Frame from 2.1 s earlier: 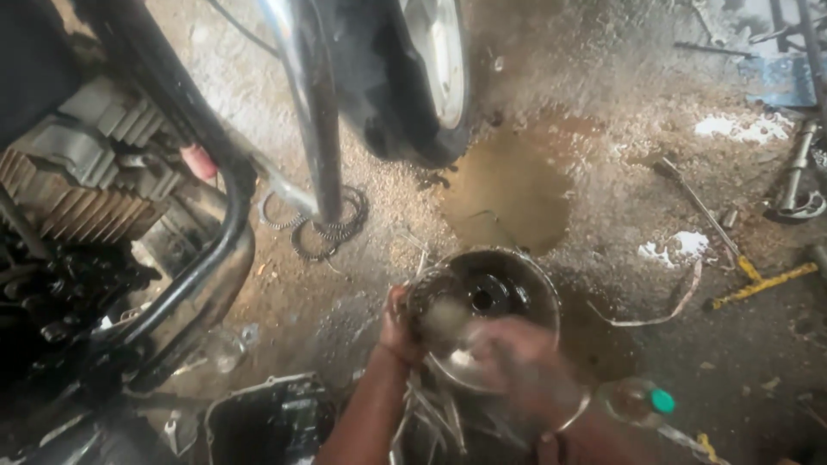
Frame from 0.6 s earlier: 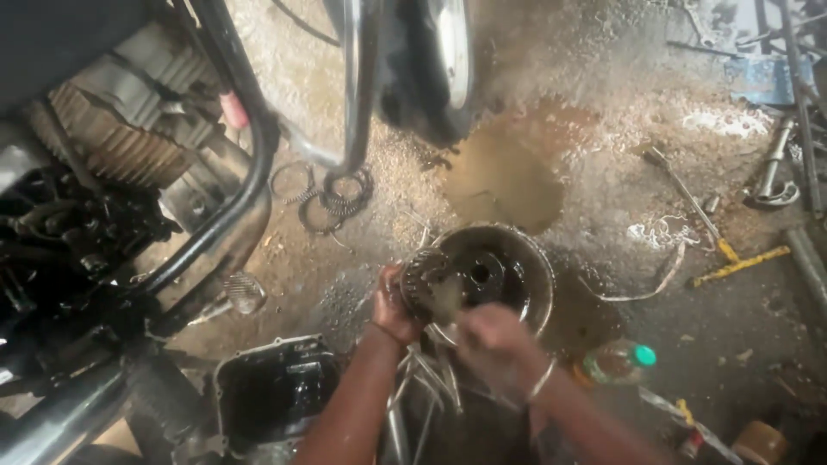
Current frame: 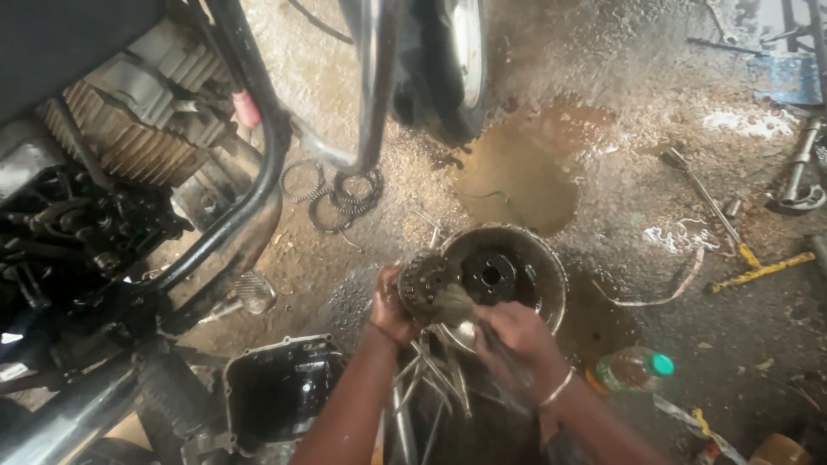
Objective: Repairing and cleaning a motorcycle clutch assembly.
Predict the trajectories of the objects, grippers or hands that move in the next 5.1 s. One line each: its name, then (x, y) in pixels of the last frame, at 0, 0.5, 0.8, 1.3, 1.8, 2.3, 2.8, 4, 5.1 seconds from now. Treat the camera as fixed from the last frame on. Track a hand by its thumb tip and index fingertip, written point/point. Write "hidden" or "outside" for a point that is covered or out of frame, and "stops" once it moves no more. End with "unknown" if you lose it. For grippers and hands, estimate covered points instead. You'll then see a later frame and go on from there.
round splined metal clutch hub: (428, 287) (430, 290) (435, 286) (442, 289) (451, 288) (449, 285) (445, 295) (471, 296) (456, 276)
cleaning brush with dark handle: (483, 333) (476, 345) (473, 344) (517, 319) (521, 300) (500, 295) (488, 329) (554, 290) (508, 302)
left hand: (393, 264)/(429, 260) (406, 275)/(433, 277) (407, 265)/(442, 269) (426, 266)/(454, 260) (447, 274)/(460, 275) (437, 264)/(451, 271) (453, 298)/(453, 281) (441, 274)/(454, 266) (429, 251)/(446, 246)
right hand: (477, 336)/(473, 314) (470, 346)/(467, 330) (469, 343)/(466, 328) (501, 325)/(498, 304) (504, 309)/(503, 296) (497, 315)/(486, 293) (488, 330)/(482, 308) (542, 286)/(540, 273) (497, 300)/(497, 285)

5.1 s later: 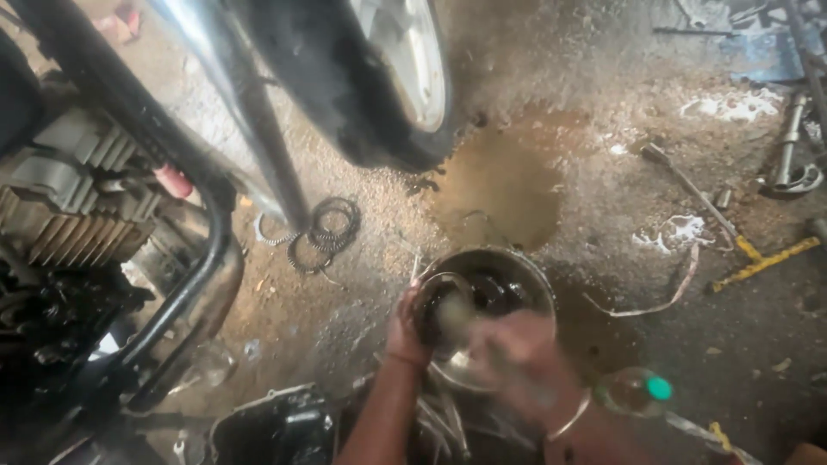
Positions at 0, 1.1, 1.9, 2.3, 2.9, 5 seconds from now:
round splined metal clutch hub: (443, 310) (449, 314) (459, 314) (469, 316) (469, 315) (470, 325)
cleaning brush with dark handle: (488, 346) (520, 320) (493, 345) (503, 351) (496, 345) (526, 345)
left hand: (412, 287)/(431, 279) (448, 315)/(449, 278) (456, 320)/(429, 292) (465, 327)/(451, 290) (454, 320)/(455, 292) (486, 346)/(439, 306)
right hand: (477, 344)/(474, 329) (506, 321)/(500, 296) (487, 343)/(486, 320) (486, 351)/(483, 334) (486, 348)/(478, 329) (507, 341)/(499, 333)

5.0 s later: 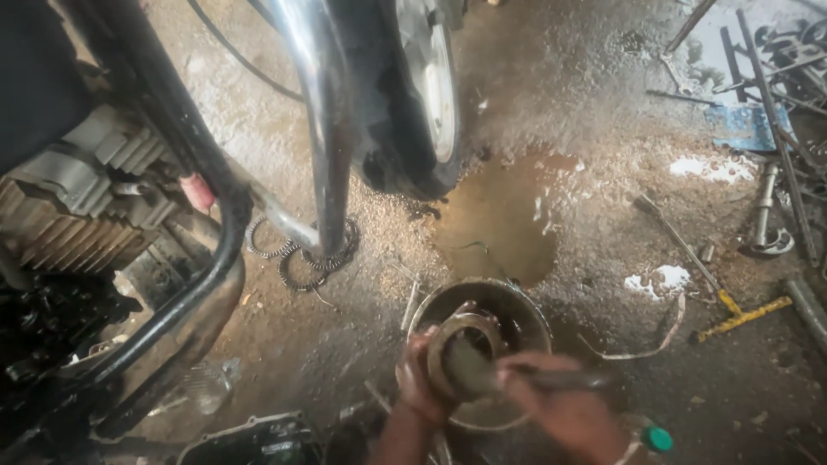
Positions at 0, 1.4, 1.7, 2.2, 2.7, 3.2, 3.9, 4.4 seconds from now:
round splined metal clutch hub: (465, 355) (447, 355) (447, 353) (441, 351) (453, 361) (463, 356) (457, 358) (437, 356)
cleaning brush with dark handle: (523, 378) (518, 368) (524, 366) (528, 361) (508, 387) (496, 391) (512, 376) (532, 361)
left hand: (480, 378)/(435, 336) (428, 343)/(453, 307) (425, 348)/(448, 310) (417, 350)/(444, 316) (417, 348)/(459, 315) (432, 344)/(463, 310) (429, 345)/(455, 313) (433, 358)/(430, 341)
right hand: (505, 374)/(495, 365) (494, 359)/(490, 361) (492, 367)/(481, 370) (491, 367)/(480, 375) (482, 378)/(472, 380) (478, 390)/(470, 384) (486, 375)/(483, 369) (510, 351)/(508, 342)

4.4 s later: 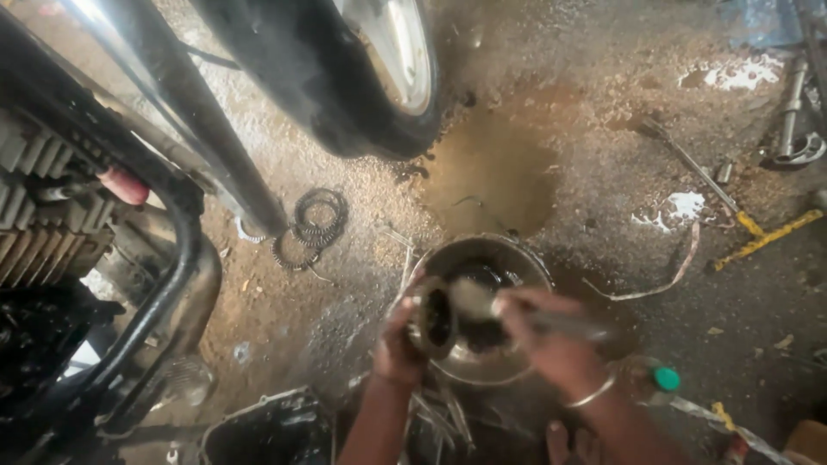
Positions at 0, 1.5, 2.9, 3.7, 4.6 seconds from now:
round splined metal clutch hub: (432, 318) (456, 308) (439, 314) (450, 325) (413, 308)
cleaning brush with dark handle: (527, 315) (490, 326) (492, 363) (507, 320) (541, 349)
left hand: (427, 320)/(423, 304) (445, 362)/(448, 322) (436, 360)/(444, 340) (431, 359)/(438, 345) (396, 324)/(396, 293)
right hand: (504, 307)/(502, 297) (495, 322)/(491, 308) (494, 342)/(488, 326) (487, 317)/(486, 305) (551, 379)/(564, 348)

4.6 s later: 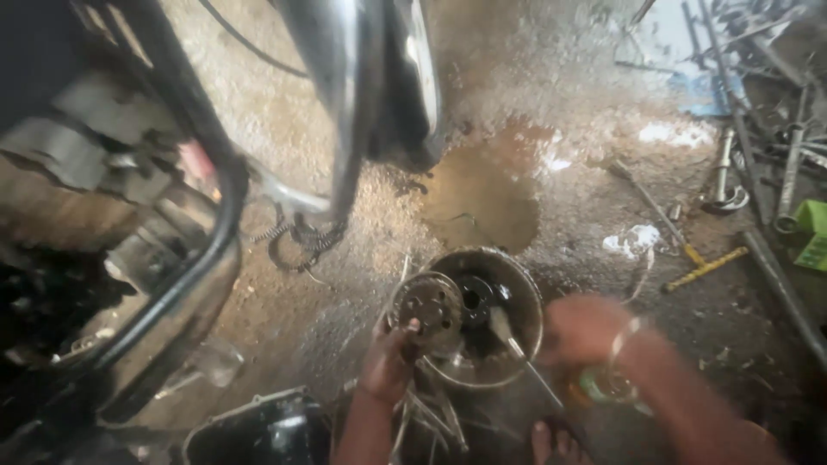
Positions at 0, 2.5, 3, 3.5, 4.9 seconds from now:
round splined metal clutch hub: (426, 311) (477, 290) (492, 276) (502, 312) (503, 287)
plastic bottle with green cap and label: (605, 385) hidden hidden outside outside
left hand: (413, 324)/(409, 298) (427, 268)/(473, 258) (443, 264)/(490, 241) (448, 290)/(491, 269) (459, 280)/(498, 261)

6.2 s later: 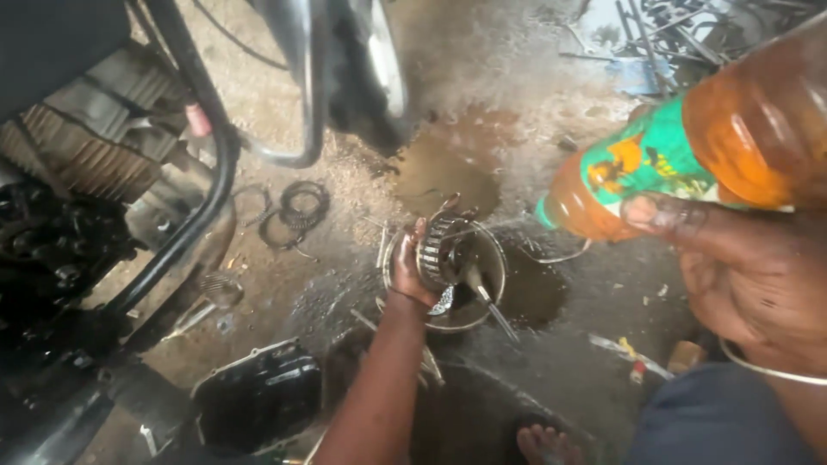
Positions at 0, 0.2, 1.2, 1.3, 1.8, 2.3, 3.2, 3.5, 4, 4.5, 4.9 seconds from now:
round splined metal clutch hub: (445, 251) (448, 250) (446, 259) (445, 256) (448, 253) (454, 243) (451, 223) (452, 219) (444, 226) (449, 242) (448, 236)
plastic bottle with green cap and label: (704, 139) (719, 163) (688, 161) (679, 173) (678, 177) (679, 182) (722, 179) (726, 191) (733, 188) (792, 160) (769, 164)
left hand: (416, 217)/(451, 204) (421, 222)/(457, 202) (405, 231)/(459, 206) (401, 229)/(458, 205) (401, 231)/(460, 209) (419, 212)/(455, 205) (430, 203)/(448, 192) (427, 201)/(450, 184) (398, 205)/(441, 191) (422, 232)/(437, 215) (414, 225)/(440, 212)
right hand: (651, 206)/(683, 104) (655, 218)/(688, 140) (631, 216)/(669, 113) (615, 228)/(634, 146) (624, 232)/(655, 135) (616, 240)/(634, 151) (640, 238)/(697, 152) (635, 249)/(699, 157) (605, 252)/(617, 206) (663, 226)/(711, 199) (640, 237)/(661, 174)

